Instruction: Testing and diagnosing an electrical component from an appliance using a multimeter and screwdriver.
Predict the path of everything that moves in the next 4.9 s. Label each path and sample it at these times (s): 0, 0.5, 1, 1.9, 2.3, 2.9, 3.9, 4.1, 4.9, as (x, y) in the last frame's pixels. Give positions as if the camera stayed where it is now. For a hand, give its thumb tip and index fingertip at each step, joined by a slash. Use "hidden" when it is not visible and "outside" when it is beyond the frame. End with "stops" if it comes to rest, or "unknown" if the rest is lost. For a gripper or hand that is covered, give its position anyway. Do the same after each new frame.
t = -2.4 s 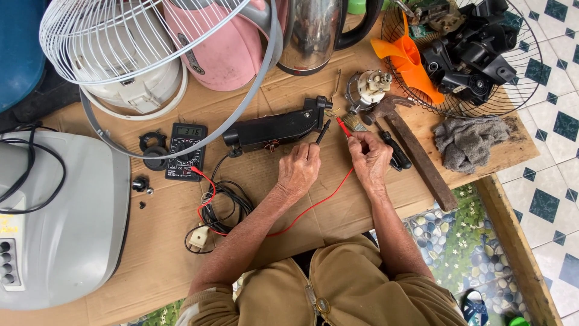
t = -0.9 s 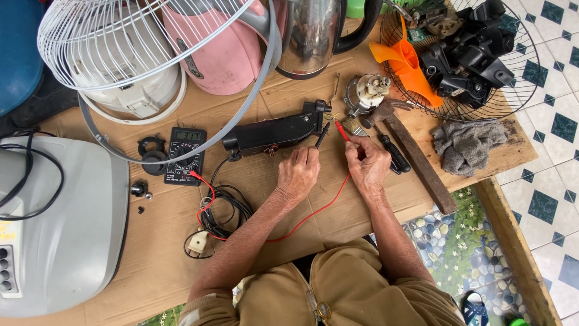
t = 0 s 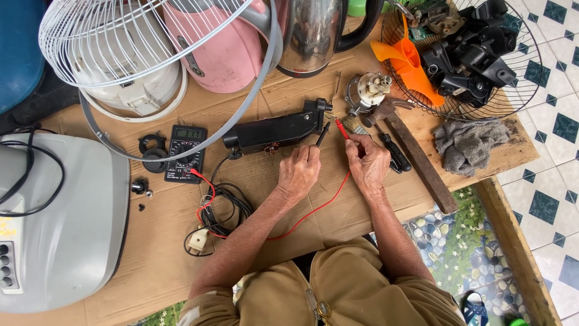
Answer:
red multimeter probe: (343, 132) (342, 132) (345, 131) (344, 129) (344, 128) (287, 159) (184, 145) (180, 128) (148, 132)
black multimeter probe: (322, 135) (321, 136) (323, 135) (322, 134) (320, 136) (204, 204) (127, 180) (117, 174) (121, 170)
black digital multimeter: (185, 154) (185, 154) (185, 154) (185, 154) (185, 154) (185, 154) (185, 154) (185, 154) (180, 165)
left hand: (314, 156)/(313, 153) (314, 156)/(313, 153) (315, 156)/(313, 151) (315, 154)/(313, 150) (317, 154)/(315, 152) (193, 210)/(191, 204) (132, 200)/(128, 197) (127, 197)/(125, 194) (160, 173)/(135, 165)
right hand: (350, 141)/(349, 139) (352, 141)/(351, 138) (351, 138)/(351, 134) (350, 139)/(352, 135) (354, 137)/(354, 133) (298, 176)/(291, 167) (197, 152)/(203, 146) (196, 136)/(198, 130) (157, 137)/(161, 124)

